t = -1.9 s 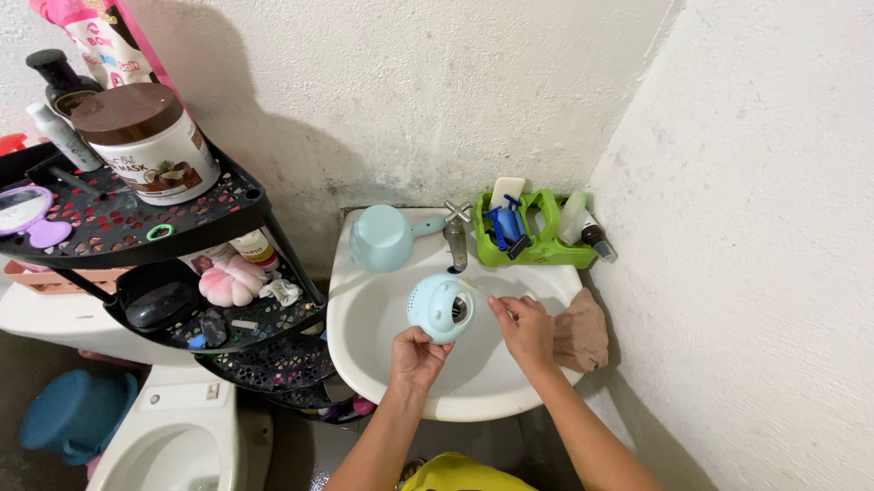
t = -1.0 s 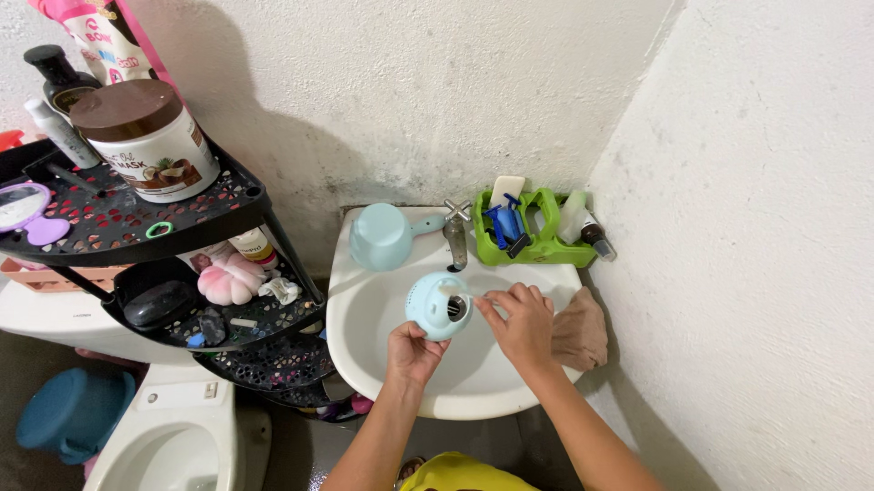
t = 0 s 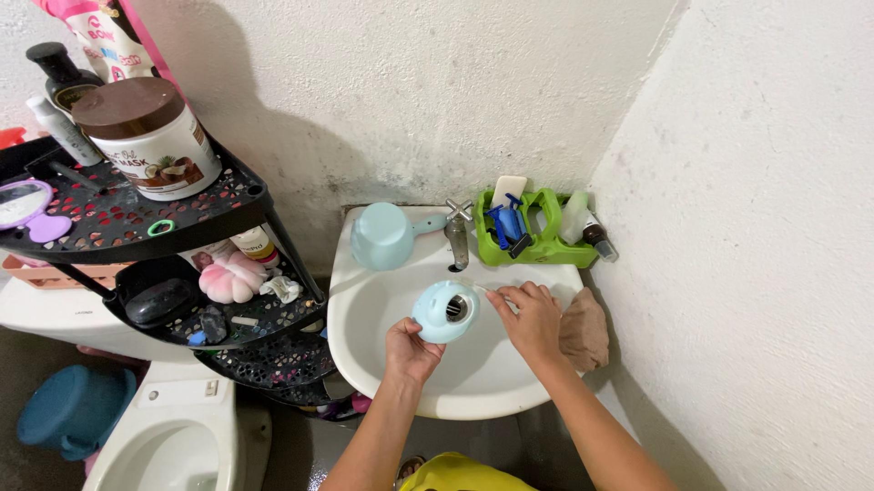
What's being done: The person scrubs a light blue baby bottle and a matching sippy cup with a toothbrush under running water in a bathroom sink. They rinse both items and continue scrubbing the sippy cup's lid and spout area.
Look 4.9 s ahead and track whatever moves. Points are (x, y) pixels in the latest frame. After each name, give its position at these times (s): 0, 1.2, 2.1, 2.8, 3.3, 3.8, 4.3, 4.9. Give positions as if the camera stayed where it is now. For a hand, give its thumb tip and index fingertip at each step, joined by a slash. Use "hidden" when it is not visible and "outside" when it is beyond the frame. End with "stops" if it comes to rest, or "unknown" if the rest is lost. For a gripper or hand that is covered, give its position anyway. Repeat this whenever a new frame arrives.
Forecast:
light blue perforated cup lid: (445, 311) (439, 306) (441, 310) (452, 331) (456, 331) (457, 328) (441, 317) (434, 307)
clear toothbrush: (489, 292) (466, 309) (461, 316) (485, 301) (478, 301) (474, 310) (498, 301) (494, 303)
left hand: (418, 325)/(427, 310) (415, 325)/(420, 310) (419, 323)/(431, 305) (425, 310)/(437, 310) (430, 306)/(446, 305) (432, 307)/(448, 302) (409, 307)/(419, 306) (398, 281)/(413, 287)
right hand: (489, 297)/(499, 296) (465, 319)/(478, 312) (465, 323)/(478, 310) (490, 308)/(496, 295) (487, 309)/(493, 294) (473, 318)/(481, 301) (500, 310)/(505, 304) (497, 308)/(500, 302)

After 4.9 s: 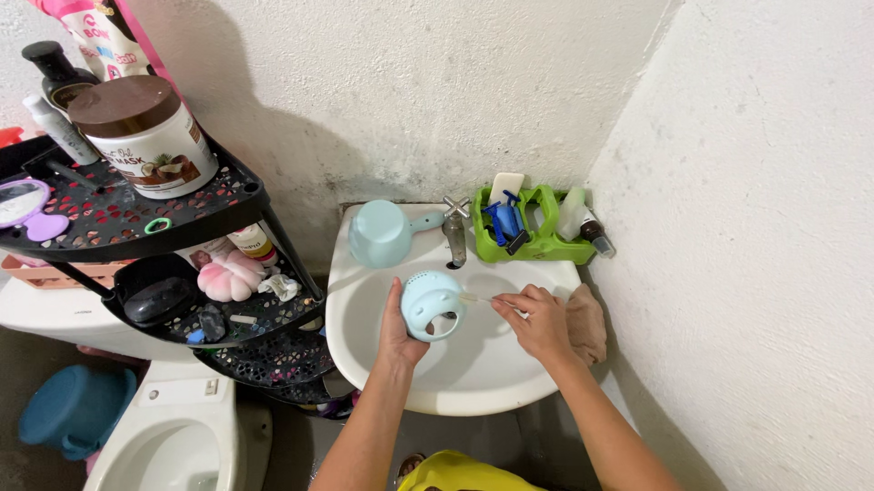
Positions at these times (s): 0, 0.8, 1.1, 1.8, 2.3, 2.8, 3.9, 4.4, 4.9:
light blue perforated cup lid: (432, 306) (428, 304) (429, 304) (449, 302) (463, 297) (463, 300) (461, 300) (460, 302) (467, 305)
clear toothbrush: (492, 301) (477, 303) (487, 302) (468, 273) (439, 200) (430, 205) (438, 213) stops
left hand: (395, 280)/(410, 286) (386, 281)/(410, 282) (391, 277)/(414, 277) (425, 276)/(438, 291) (457, 288)/(455, 282) (456, 288)/(457, 281) (458, 280)/(456, 280) (459, 280)/(457, 281) (462, 275)/(463, 282)
right hand: (495, 306)/(497, 300) (482, 310)/(486, 302) (490, 306)/(493, 302) (470, 277)/(487, 263) (444, 217)/(458, 211) (450, 220)/(452, 208) stops

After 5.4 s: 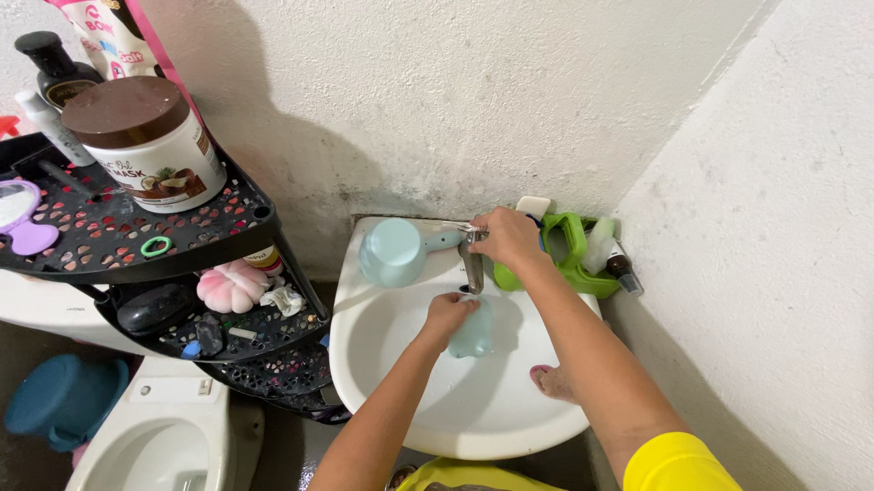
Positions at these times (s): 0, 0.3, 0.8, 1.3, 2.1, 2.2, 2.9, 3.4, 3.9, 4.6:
light blue perforated cup lid: (472, 330) (473, 332) (472, 321) (479, 327) (479, 325) (477, 324) (470, 327) (462, 337) (455, 335) (454, 332)
clear toothbrush: (460, 226) (462, 228) (459, 226) (459, 225) (463, 228) (463, 229) (465, 229) (461, 265) (490, 336) (505, 341)
left hand: (476, 303)/(474, 304) (473, 301)/(470, 304) (471, 296)/(466, 300) (475, 295)/(475, 301) (475, 305)/(468, 301) (468, 301)/(470, 301) (445, 298)/(451, 308) (435, 309)/(445, 314) (428, 309)/(441, 312) (428, 303)/(438, 314)
right hand: (472, 252)/(473, 226) (474, 252)/(474, 228) (476, 249)/(478, 228) (475, 248)/(478, 227) (477, 248)/(478, 229) (477, 248)/(478, 228) (466, 240)/(478, 228) (472, 285)/(478, 265) (496, 342)/(502, 337) (510, 346)/(517, 346)

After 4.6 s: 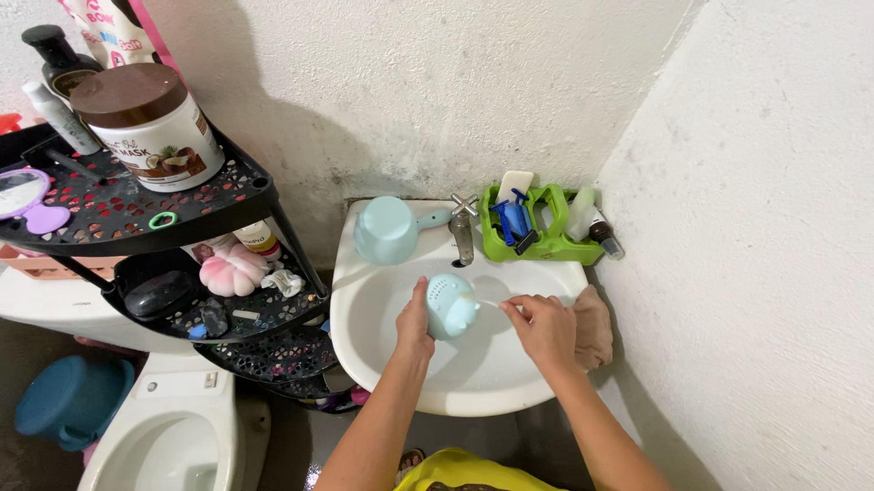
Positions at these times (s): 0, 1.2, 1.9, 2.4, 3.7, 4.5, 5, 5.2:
clear toothbrush: (496, 304) (472, 327) (469, 315) (482, 299) (498, 290) (492, 296) (503, 287) (497, 300)
left hand: (422, 279)/(433, 291) (434, 279)/(450, 293) (430, 279)/(447, 291) (430, 280)/(448, 290) (452, 302)/(450, 296) (462, 331)/(460, 302) (464, 325)/(463, 304) (466, 336)/(462, 317)
right hand: (500, 308)/(507, 308) (483, 326)/(489, 319) (478, 317)/(483, 311) (488, 307)/(495, 301) (501, 294)/(506, 290) (495, 300)/(500, 298) (510, 292)/(514, 294) (499, 304)/(503, 302)

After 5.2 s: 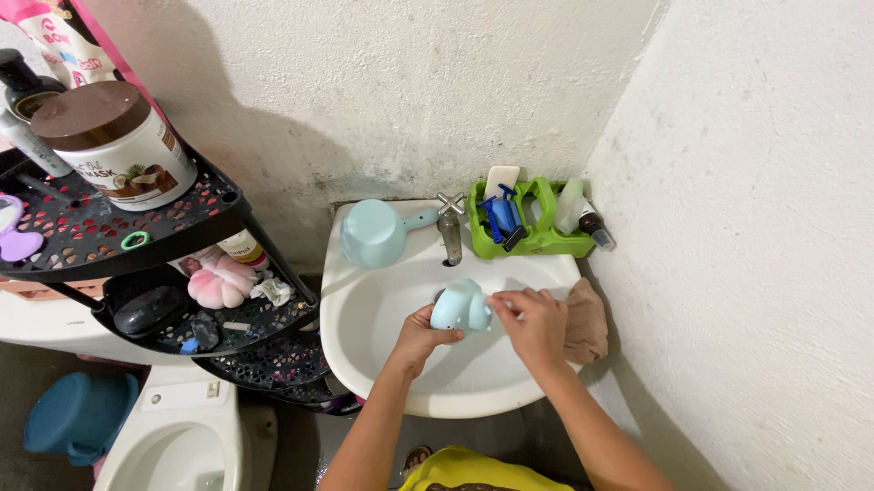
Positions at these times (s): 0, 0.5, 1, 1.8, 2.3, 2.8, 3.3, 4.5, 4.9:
clear toothbrush: (489, 300) (496, 286) (488, 304) (483, 308) (476, 315) (494, 294) (476, 306) (496, 281) (487, 298)
left hand: (461, 337)/(456, 317) (460, 337)/(456, 312) (462, 338)/(459, 321) (466, 334)/(458, 315) (455, 331)/(455, 306) (456, 346)/(456, 322) (454, 329)/(454, 318) (465, 337)/(420, 284) (441, 319)/(424, 291)
right hand: (491, 305)/(496, 302) (502, 294)/(508, 294) (487, 307)/(495, 304) (490, 315)/(496, 313) (483, 321)/(488, 320) (500, 301)/(506, 301) (484, 314)/(491, 312) (489, 309)/(485, 308) (491, 310)/(491, 304)

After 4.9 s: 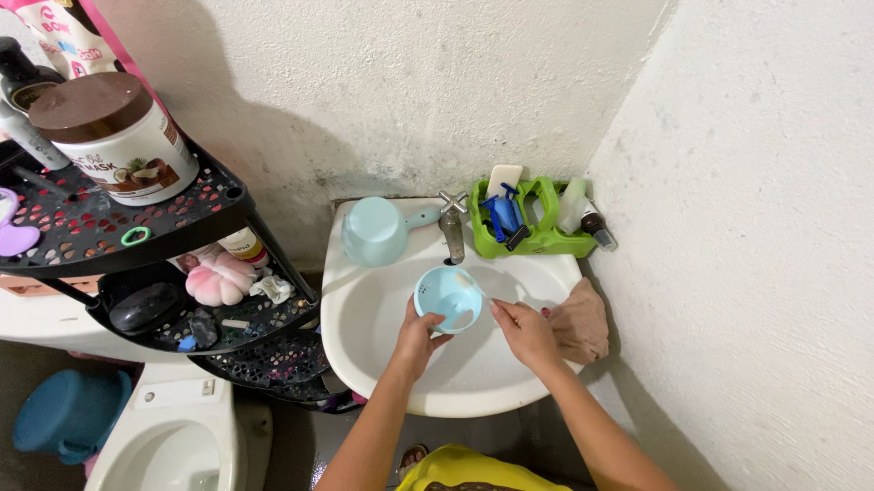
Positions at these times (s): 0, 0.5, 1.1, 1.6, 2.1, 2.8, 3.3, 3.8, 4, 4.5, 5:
light blue perforated cup lid: (448, 299) (441, 304) (451, 315) (472, 336) (464, 322) (456, 302) (460, 318) (444, 300) (446, 299) (462, 323) (455, 304)
clear toothbrush: (486, 296) (482, 315) (492, 300) (467, 295) (489, 287) (495, 290) (458, 279) (485, 287) (491, 293) (457, 286) (498, 306)
left hand: (441, 318)/(423, 289) (415, 289)/(414, 280) (419, 290)/(422, 291) (457, 310)/(449, 310) (445, 308)/(443, 300) (444, 302)/(425, 291) (430, 294)/(442, 298) (440, 312)/(421, 287) (443, 311)/(417, 286) (442, 294)/(455, 303) (452, 311)/(428, 286)
right hand: (491, 308)/(491, 302) (513, 322)/(505, 311) (522, 313)/(508, 292) (480, 285)/(471, 288) (514, 272)/(499, 275) (519, 280)/(510, 279) (472, 268)/(463, 269) (509, 279)/(505, 278) (515, 284)/(510, 281) (476, 277)/(466, 277) (520, 300)/(518, 298)

